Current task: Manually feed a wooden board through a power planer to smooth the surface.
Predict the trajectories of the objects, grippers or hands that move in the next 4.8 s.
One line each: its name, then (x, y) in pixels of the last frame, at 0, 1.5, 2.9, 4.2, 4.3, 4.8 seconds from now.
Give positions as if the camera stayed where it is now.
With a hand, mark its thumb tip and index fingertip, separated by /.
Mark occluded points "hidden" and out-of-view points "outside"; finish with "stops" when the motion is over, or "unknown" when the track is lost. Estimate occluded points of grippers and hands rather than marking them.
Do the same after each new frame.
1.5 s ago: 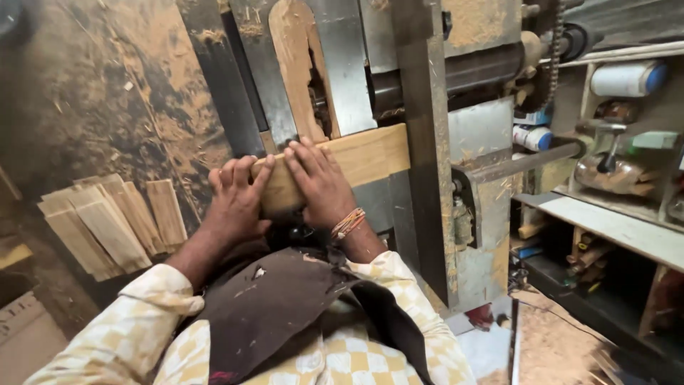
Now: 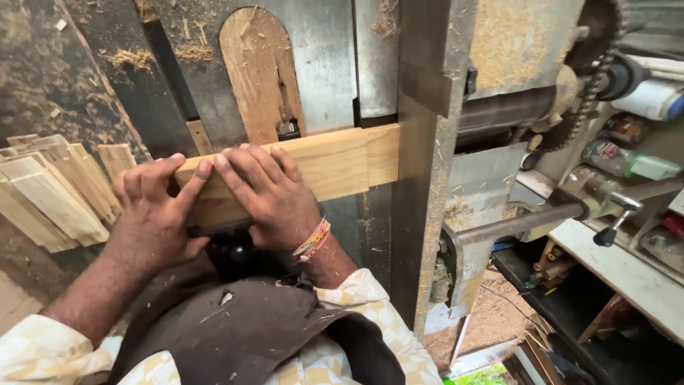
light wooden board with tenon ends: (286, 173) (274, 142) (193, 248) (106, 331) (141, 316) (41, 244)
black miter gauge: (235, 246) outside outside stops
left hand: (205, 237)/(209, 169) (200, 268)/(188, 210) outside outside outside outside
right hand: (251, 210)/(219, 155) (220, 270)/(194, 228) (190, 355)/(190, 365) outside/(85, 370) (113, 358)/(129, 357) (26, 309)/(46, 300)

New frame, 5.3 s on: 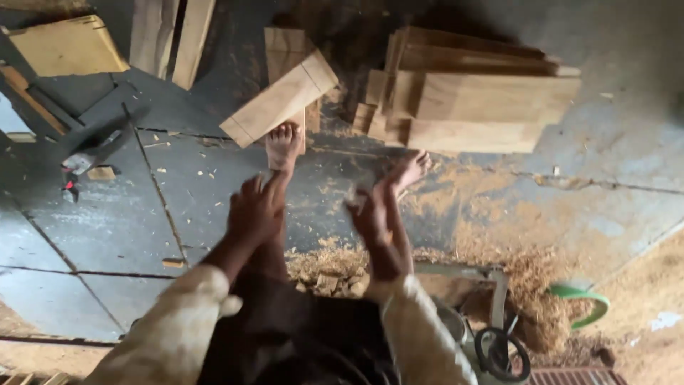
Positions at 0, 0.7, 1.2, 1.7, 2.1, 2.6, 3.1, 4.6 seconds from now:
wooden board with scored ends: (279, 98) (288, 108) (352, 271) (398, 308) outside outside outside outside
left hand: (284, 210)/(276, 175) (292, 119)/(277, 68) (334, 297)/(342, 247) (325, 279)/(373, 252) (429, 363)/(495, 347) outside outside outside
right hand: (349, 202)/(363, 187) (330, 248)/(334, 238) (401, 268)/(371, 234) (406, 345)/(416, 332) outside outside outside outside

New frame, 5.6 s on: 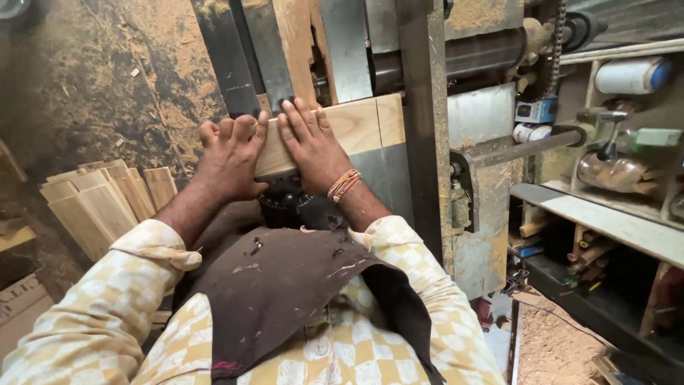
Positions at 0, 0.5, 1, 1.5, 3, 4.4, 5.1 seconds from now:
wooden board with scored ends: (312, 136) (313, 100) (310, 83) (308, 76) (310, 127) (323, 113) (321, 102)
black miter gauge: (286, 196) (281, 156) (277, 144) (278, 139) (286, 185) (292, 168) (289, 158)
left hand: (264, 188)/(261, 116) (257, 154)/(259, 76) (253, 139)/(253, 61) (260, 134)/(251, 56) (265, 181)/(261, 106) (270, 170)/(270, 112) (268, 160)/(266, 97)
right hand: (304, 164)/(283, 113) (295, 143)/(277, 76) (290, 131)/(273, 60) (291, 122)/(270, 53) (306, 157)/(283, 102) (299, 125)/(279, 86) (297, 115)/(275, 72)

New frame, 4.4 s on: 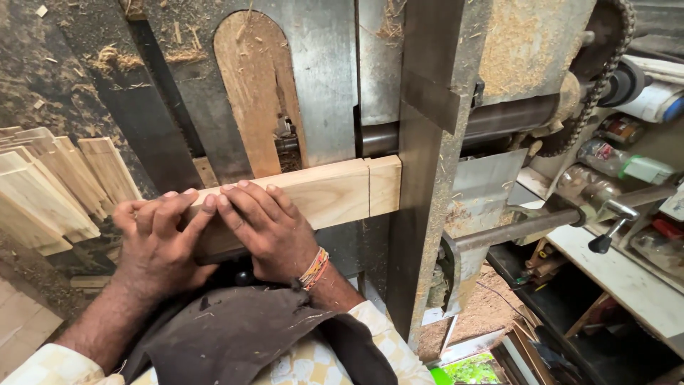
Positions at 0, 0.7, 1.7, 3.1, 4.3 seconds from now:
wooden board with scored ends: (283, 203) (279, 197) (271, 190) (265, 312) (258, 253)
black miter gauge: (242, 272) (237, 268) (220, 267) (242, 357) (229, 303)
left hand: (216, 262)/(212, 202) (213, 256)/(206, 191) (193, 250)/(175, 187) (225, 344)/(212, 299) (193, 293)/(197, 246)
right hand: (249, 235)/(220, 196) (246, 229)/(213, 187) (227, 242)/(177, 204) (243, 350)/(242, 333) (238, 294)/(203, 262)

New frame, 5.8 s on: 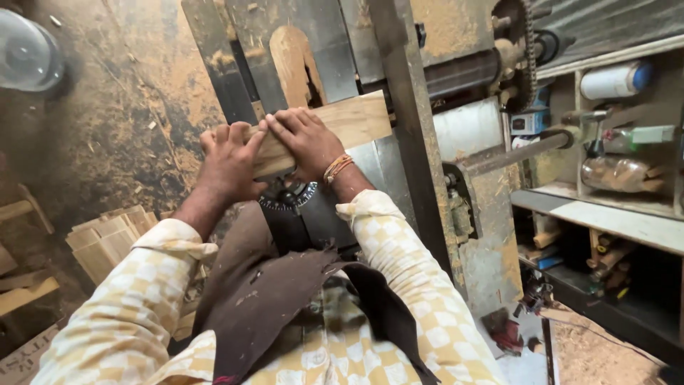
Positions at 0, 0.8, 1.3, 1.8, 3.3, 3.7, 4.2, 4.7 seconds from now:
wooden board with scored ends: (305, 133) (299, 106) (297, 103) (299, 99) (311, 130) (309, 125) (306, 109) (297, 63)
black miter gauge: (285, 189) (278, 165) (276, 161) (280, 157) (285, 199) (283, 190) (281, 171) (268, 135)
left hand: (261, 186)/(261, 124) (253, 160)/(252, 98) (251, 157)/(250, 93) (261, 159)/(252, 94) (267, 185)/(265, 137) (264, 178)/(264, 129) (261, 165)/(258, 112) (249, 132)/(239, 65)
right hand: (288, 180)/(267, 116) (283, 156)/(256, 88) (281, 155)/(255, 83) (281, 153)/(256, 83) (290, 150)/(269, 106) (286, 140)/(270, 95) (278, 148)/(264, 82) (266, 128)/(242, 50)

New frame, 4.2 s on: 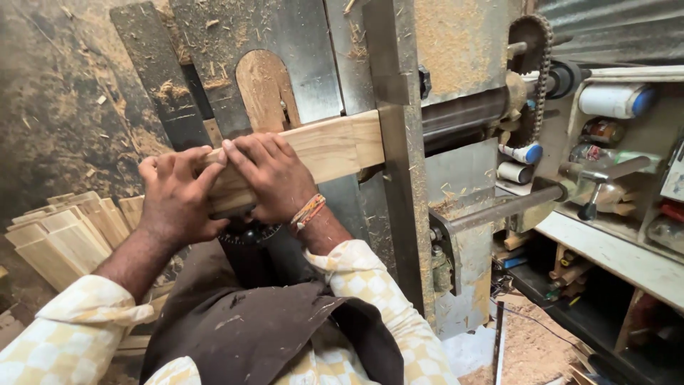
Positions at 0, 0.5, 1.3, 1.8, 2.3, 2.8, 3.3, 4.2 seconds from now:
wooden board with scored ends: (280, 163) (269, 114) outside (179, 285) (237, 278) (269, 307) (277, 236) (290, 278)
black miter gauge: (248, 227) (232, 191) (260, 341) (260, 341) (260, 341) (252, 356) (252, 286) (261, 335)
left hand: (224, 219)/(221, 163) (210, 184)/(196, 110) outside (167, 348)/(120, 301) (212, 313)/(211, 263) (250, 336)/(242, 286) (229, 280)/(223, 218) (242, 303)/(241, 295)
right hand: (242, 212)/(226, 141) (228, 190)/(194, 109) outside/(235, 384) (286, 327)/(302, 278) (346, 316)/(384, 300) (267, 348)/(279, 322) (257, 279)/(228, 229) (266, 303)/(253, 291)

